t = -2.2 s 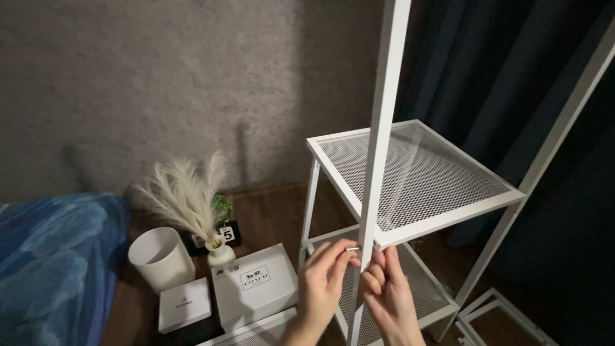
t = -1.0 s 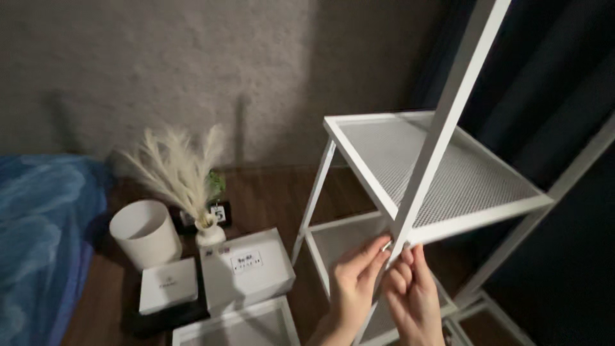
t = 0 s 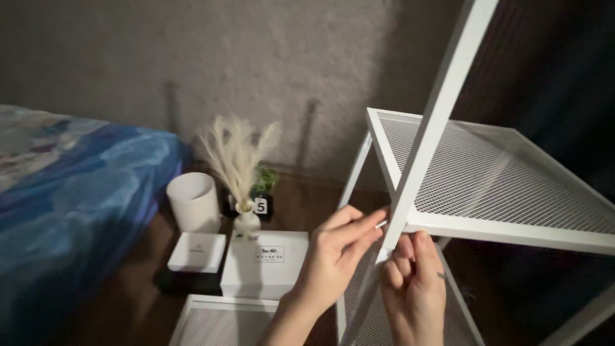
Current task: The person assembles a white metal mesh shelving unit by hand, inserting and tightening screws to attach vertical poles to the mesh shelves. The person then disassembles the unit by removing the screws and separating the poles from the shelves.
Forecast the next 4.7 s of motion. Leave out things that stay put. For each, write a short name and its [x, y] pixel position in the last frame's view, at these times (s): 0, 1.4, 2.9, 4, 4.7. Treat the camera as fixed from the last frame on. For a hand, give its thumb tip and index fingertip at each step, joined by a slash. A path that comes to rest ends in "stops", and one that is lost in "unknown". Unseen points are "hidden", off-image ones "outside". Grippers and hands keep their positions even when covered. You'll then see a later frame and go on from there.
left hand: [375, 233]/[382, 214] [369, 235]/[377, 212] [372, 223]/[381, 207] [402, 249]/[382, 214] [399, 241]/[379, 211]
right hand: [424, 237]/[408, 232] [422, 239]/[408, 245] [421, 239]/[407, 248] [413, 238]/[397, 241] [424, 234]/[414, 235]

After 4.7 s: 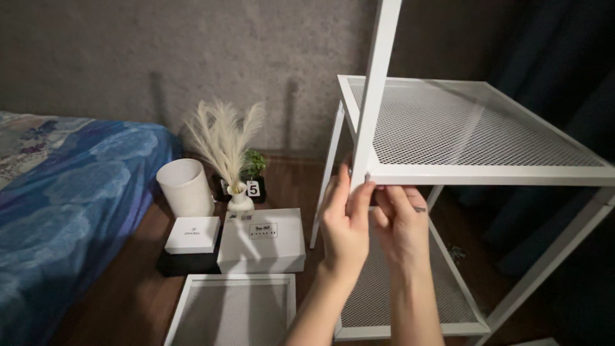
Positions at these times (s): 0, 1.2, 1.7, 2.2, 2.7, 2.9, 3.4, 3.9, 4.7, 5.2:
left hand: [366, 185]/[348, 161] [358, 180]/[346, 151] [351, 182]/[346, 153] [350, 182]/[349, 155] [356, 183]/[351, 149] [357, 182]/[352, 149] [357, 184]/[349, 151] [356, 183]/[349, 150] [346, 176]/[341, 159] [349, 175]/[349, 169]
right hand: [393, 182]/[385, 185] [370, 176]/[362, 176] [379, 172]/[378, 187] [376, 175]/[363, 184] [389, 168]/[387, 175] [390, 162]/[386, 172] [386, 162]/[377, 170] [385, 166]/[377, 172] [384, 169]/[387, 185] [379, 173]/[386, 192]

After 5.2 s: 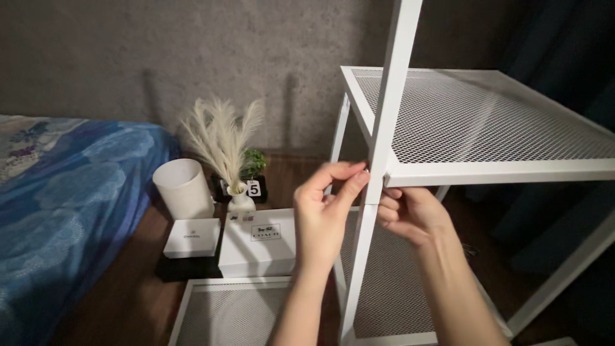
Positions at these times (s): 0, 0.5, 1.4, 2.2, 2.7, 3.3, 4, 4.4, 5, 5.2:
left hand: [362, 177]/[362, 171] [358, 169]/[355, 166] [354, 154]/[353, 166] [355, 149]/[357, 161] [356, 178]/[352, 171] [356, 176]/[353, 172] [360, 168]/[353, 175] [365, 163]/[361, 188] [362, 169]/[357, 181] [369, 163]/[382, 176]
right hand: [391, 173]/[400, 194] [385, 174]/[393, 196] [378, 169]/[386, 192] [375, 171]/[379, 190] [375, 172]/[379, 187] [380, 173]/[382, 184] [389, 162]/[394, 185] [388, 167]/[398, 188] [389, 167]/[391, 185] [393, 167]/[388, 182]

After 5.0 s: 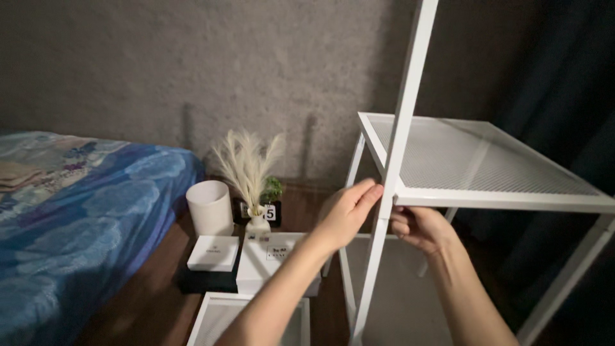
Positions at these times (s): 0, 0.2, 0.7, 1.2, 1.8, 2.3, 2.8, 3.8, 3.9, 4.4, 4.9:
left hand: [379, 188]/[375, 198] [385, 183]/[395, 195] [376, 193]/[373, 192] [377, 197]/[374, 193] [385, 192]/[380, 198] [383, 184]/[380, 199] [382, 193]/[381, 198] [385, 193]/[389, 187] [384, 196]/[385, 193] [383, 192]/[381, 190] [380, 196]/[380, 192]
right hand: [400, 194]/[402, 209] [404, 194]/[399, 206] [395, 197]/[390, 206] [400, 197]/[390, 202] [408, 197]/[405, 206] [410, 195]/[411, 210] [409, 194]/[411, 211] [407, 196]/[399, 207] stops

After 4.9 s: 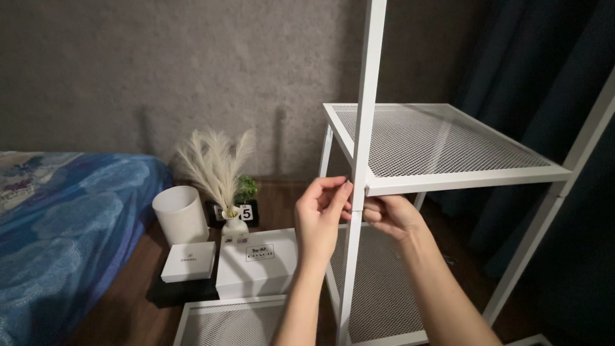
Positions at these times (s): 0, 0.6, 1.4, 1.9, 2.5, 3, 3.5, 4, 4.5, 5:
right hand: [370, 186]/[365, 192] [373, 187]/[366, 188] [378, 182]/[371, 183] [391, 206]/[384, 203] [383, 195]/[380, 201] [376, 186]/[376, 192] [381, 184]/[379, 190] [379, 186]/[373, 193] [373, 186]/[366, 188] [375, 186]/[367, 186]

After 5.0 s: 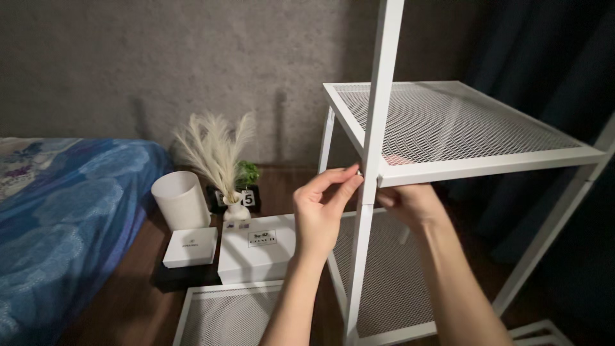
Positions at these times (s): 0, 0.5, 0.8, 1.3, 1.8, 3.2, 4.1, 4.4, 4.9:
small silver screw: [359, 173] [354, 172] [361, 176] [363, 175] [363, 177] [373, 179] [370, 177] stops
left hand: [358, 180]/[357, 168] [352, 178]/[352, 167] [360, 182]/[355, 172] [364, 178]/[360, 179] [362, 182]/[359, 174] [370, 183]/[372, 173] [368, 183]/[366, 174] [365, 183]/[365, 173] [367, 181]/[365, 181]
right hand: [381, 173]/[372, 172] [376, 180]/[372, 182] [392, 193]/[377, 185] [394, 186]/[382, 190] [395, 182]/[385, 187] [406, 182]/[389, 190] [414, 188]/[392, 189] [399, 183]/[389, 189] [399, 184]/[389, 184]

